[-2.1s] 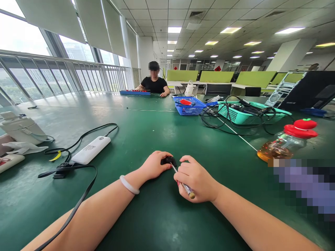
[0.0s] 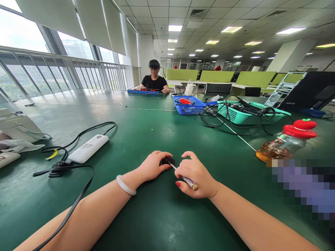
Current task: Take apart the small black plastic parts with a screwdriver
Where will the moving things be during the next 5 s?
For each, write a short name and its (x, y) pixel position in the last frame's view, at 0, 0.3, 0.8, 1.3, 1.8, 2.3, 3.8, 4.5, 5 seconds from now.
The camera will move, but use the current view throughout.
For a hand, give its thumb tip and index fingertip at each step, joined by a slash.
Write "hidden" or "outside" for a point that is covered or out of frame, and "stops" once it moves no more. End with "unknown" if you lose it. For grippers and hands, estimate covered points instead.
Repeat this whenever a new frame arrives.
slim metal screwdriver: (185, 178) (186, 178) (187, 179) (188, 175) (187, 178) (192, 171) (185, 183) (193, 163) (191, 157)
right hand: (178, 179)/(179, 179) (175, 182)/(181, 180) (177, 178)/(181, 182) (180, 168)/(184, 178) (180, 170)/(182, 178) (185, 164)/(185, 173) (177, 178)/(180, 183) (188, 153)/(188, 167) (191, 145)/(191, 158)

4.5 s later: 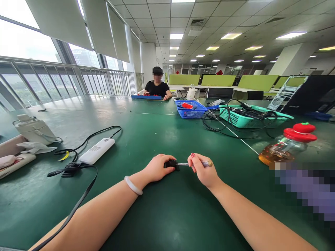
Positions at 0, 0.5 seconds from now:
right hand: (190, 155)/(190, 168) (193, 147)/(193, 160)

